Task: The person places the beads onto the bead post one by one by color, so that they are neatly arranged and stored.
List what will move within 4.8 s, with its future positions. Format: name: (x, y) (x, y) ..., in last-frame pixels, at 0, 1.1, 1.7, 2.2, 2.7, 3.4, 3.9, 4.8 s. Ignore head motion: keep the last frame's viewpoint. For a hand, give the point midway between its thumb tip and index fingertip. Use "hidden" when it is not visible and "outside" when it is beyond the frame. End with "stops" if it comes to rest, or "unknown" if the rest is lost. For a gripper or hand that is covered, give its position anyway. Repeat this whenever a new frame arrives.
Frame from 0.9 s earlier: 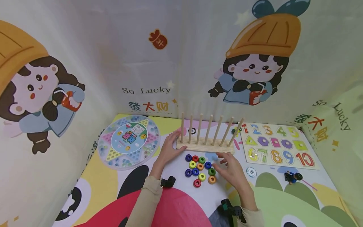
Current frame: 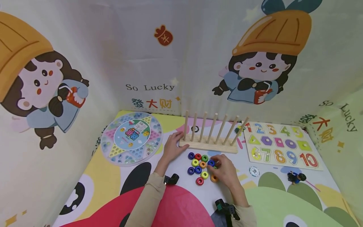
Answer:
blue bead: (211, 163) (208, 141) (190, 108) (186, 117) (184, 139) stops
right hand: (209, 166) (206, 142) (189, 109) (187, 109) (200, 129) (197, 173) (197, 173) (196, 168)

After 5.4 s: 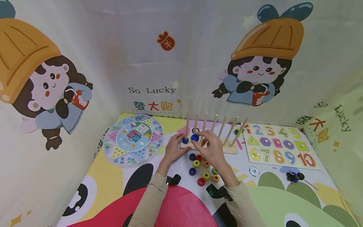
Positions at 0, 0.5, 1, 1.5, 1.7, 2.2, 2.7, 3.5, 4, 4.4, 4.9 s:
blue bead: (195, 137) (192, 117) (190, 111) (186, 138) stops
green bead: (206, 158) (206, 158) (206, 158) (206, 158) (206, 158) (206, 158) (206, 157) (206, 147) (204, 121) (200, 112) (193, 141)
right hand: (193, 140) (191, 118) (189, 111) (190, 112) (195, 119) (207, 148) (207, 160) (205, 148) (204, 122) (200, 113) (200, 114)

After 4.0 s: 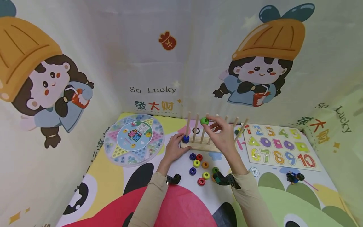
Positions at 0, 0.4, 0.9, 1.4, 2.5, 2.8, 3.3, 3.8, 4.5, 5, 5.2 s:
green bead: (204, 121) (201, 112) (193, 141) stops
green bead: (216, 170) (216, 170) (216, 170) (216, 170) (217, 168) (216, 161) (209, 135) (201, 114) (193, 139) stops
right hand: (205, 122) (201, 113) (201, 114) (212, 142) (217, 171) (216, 163) (210, 137) (201, 115) (199, 116) (207, 150) (205, 162)

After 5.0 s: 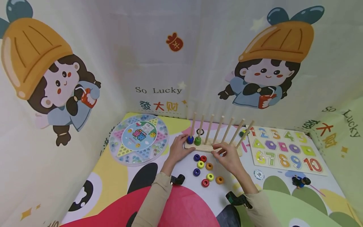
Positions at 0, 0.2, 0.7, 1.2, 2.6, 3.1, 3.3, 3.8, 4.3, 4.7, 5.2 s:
orange bead: (209, 166) (209, 166) (210, 166) (212, 151) (205, 144) stops
orange bead: (220, 180) (220, 180) (220, 180) (220, 180) (220, 180) (220, 180) (220, 180) (219, 180) (221, 159) (218, 135) (214, 114)
right hand: (212, 151) (210, 163) (209, 170) (212, 154) (215, 117) (217, 154) (219, 176) (218, 183) (221, 161) (219, 137) (215, 115)

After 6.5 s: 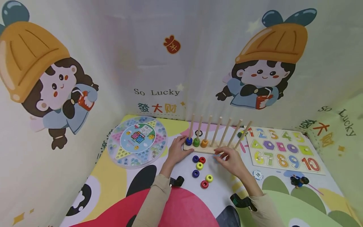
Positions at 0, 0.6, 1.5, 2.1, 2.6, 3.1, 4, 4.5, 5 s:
yellow bead: (209, 178) (210, 178) (220, 148) (223, 116) (212, 145) stops
yellow bead: (200, 166) (200, 166) (200, 166) (200, 166) (200, 166) (199, 164) (204, 158) (223, 116) (211, 144)
right hand: (215, 156) (210, 180) (219, 149) (225, 117) (222, 119) (201, 167) (205, 159) (225, 117) (222, 119)

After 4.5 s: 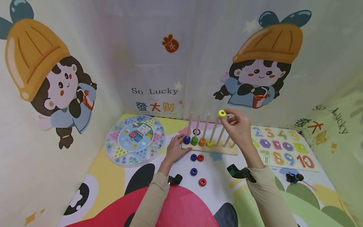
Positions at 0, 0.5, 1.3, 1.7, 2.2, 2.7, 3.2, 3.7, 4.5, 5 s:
yellow bead: (222, 113) (211, 140) stops
red bead: (200, 158) (200, 158) (201, 157) (204, 153) (215, 141) (230, 117) (228, 117) (217, 144) stops
red bead: (202, 182) (202, 182) (202, 182) (202, 182) (202, 182) (202, 182) (202, 182) (202, 182) (202, 182) (211, 158)
right hand: (223, 115) (220, 118) (199, 159) (203, 155) (214, 143) (230, 118) (228, 117) (221, 132) (202, 186) (211, 160)

